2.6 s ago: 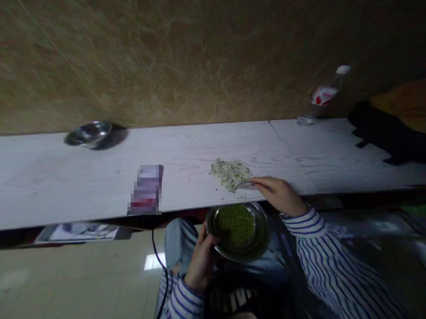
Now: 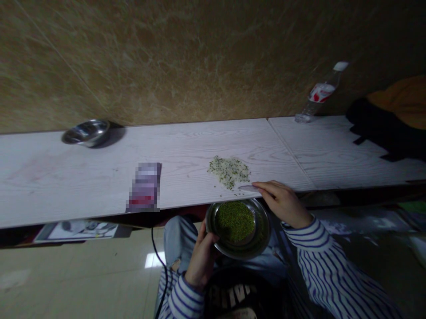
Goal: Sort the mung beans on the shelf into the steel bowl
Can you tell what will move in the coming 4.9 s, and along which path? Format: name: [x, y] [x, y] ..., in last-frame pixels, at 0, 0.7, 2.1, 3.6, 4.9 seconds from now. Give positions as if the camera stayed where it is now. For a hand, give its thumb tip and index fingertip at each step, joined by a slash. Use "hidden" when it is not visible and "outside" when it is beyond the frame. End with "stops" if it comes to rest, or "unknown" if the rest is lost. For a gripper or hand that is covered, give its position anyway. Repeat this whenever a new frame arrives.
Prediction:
steel bowl of mung beans: [238, 229] [236, 229] [231, 228] [221, 228] [226, 227]
small clear plastic scraper: [248, 188] [241, 192] [227, 185] [216, 191] [230, 185]
left hand: [217, 236]/[213, 215] [216, 236]/[212, 214] [212, 235]/[207, 213] [201, 234]/[196, 212] [207, 233]/[202, 211]
right hand: [262, 189]/[250, 185] [255, 192]/[243, 189] [239, 187]/[230, 181] [230, 192]/[219, 187] [243, 186]/[235, 179]

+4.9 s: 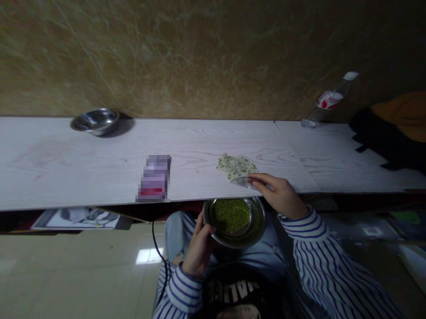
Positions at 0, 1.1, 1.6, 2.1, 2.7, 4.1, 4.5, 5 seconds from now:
small clear plastic scraper: [241, 182] [250, 186] [244, 174] [253, 161] [249, 174] [237, 159] [238, 164] [237, 172]
right hand: [254, 183]/[246, 176] [264, 188]/[254, 184] [255, 174]/[245, 170] [263, 165]/[255, 160] [260, 174]/[251, 171] [246, 159]/[239, 155] [246, 165]/[238, 161] [248, 171]/[239, 167]

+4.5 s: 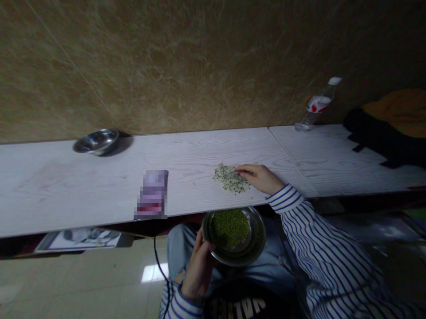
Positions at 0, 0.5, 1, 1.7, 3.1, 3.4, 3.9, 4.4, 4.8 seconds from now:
small clear plastic scraper: [233, 174] [233, 182] [243, 187] [240, 199] [259, 190] [253, 195] [262, 197] [256, 200] [254, 199]
left hand: [215, 243]/[208, 221] [215, 243]/[210, 222] [216, 243]/[212, 223] [216, 244]/[212, 223] [218, 244]/[214, 223] stops
right hand: [241, 174]/[233, 171] [243, 180]/[234, 177] [254, 186]/[246, 182] [251, 196]/[240, 193] [270, 191]/[261, 184] [265, 196]/[256, 189] [275, 199]/[267, 192] [268, 203]/[260, 196] [266, 201]/[258, 193]

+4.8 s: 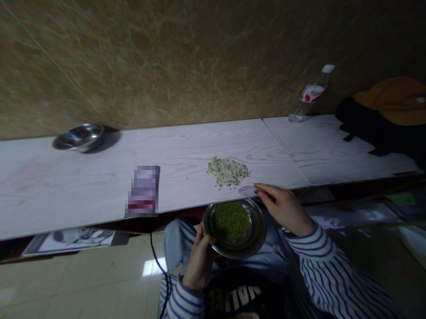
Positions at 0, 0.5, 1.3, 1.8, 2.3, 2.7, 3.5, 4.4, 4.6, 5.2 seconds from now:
steel bowl of mung beans: [234, 228] [233, 228] [230, 228] [229, 228] [229, 228] [229, 229] [227, 228] [226, 228] [226, 229] [221, 228]
small clear plastic scraper: [248, 191] [248, 183] [244, 181] [238, 188] [236, 186] [236, 187] [230, 187] [227, 187] [225, 191] [218, 202]
left hand: [215, 237]/[211, 217] [213, 237]/[210, 217] [211, 236]/[207, 217] [209, 237]/[206, 217] [210, 237]/[207, 218] [210, 238]/[206, 218] [208, 238]/[204, 218] [206, 238]/[203, 218] [206, 238]/[203, 217] [203, 238]/[197, 215]
right hand: [260, 193]/[252, 185] [259, 184]/[252, 177] [254, 182]/[246, 176] [250, 187]/[240, 181] [248, 185]/[239, 179] [247, 188]/[238, 182] [241, 186]/[233, 181] [239, 186]/[230, 181] [236, 189]/[227, 185] [235, 202]/[222, 198]

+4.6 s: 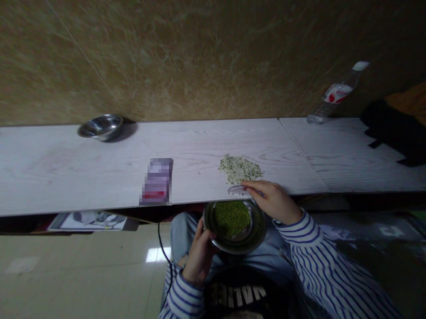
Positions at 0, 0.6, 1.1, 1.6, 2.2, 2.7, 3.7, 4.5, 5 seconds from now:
small clear plastic scraper: [237, 190] [230, 199] [237, 197] [228, 185] [243, 176] [241, 171] [255, 193] [245, 179] [254, 175]
right hand: [249, 188]/[239, 183] [247, 201]/[234, 196] [252, 201]/[240, 195] [237, 189]/[230, 179] [254, 180]/[247, 172] [252, 178]/[245, 171] [269, 196]/[260, 192] [259, 180]/[249, 178] [268, 182]/[260, 177]

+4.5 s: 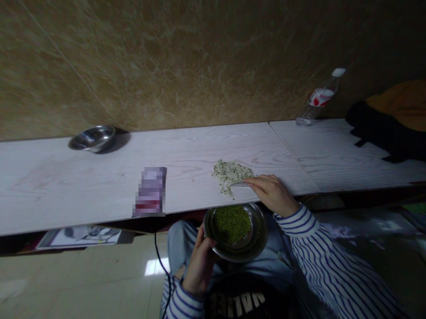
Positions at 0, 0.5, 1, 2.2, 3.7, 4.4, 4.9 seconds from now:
small clear plastic scraper: [238, 184] [247, 179] [251, 186] [247, 190] [259, 183] [262, 190] [258, 193]
right hand: [251, 185]/[242, 182] [261, 186]/[252, 182] [265, 191]/[255, 186] [261, 193]/[252, 189] [272, 188]/[264, 183] [275, 197]/[267, 192] [272, 198]/[263, 192]

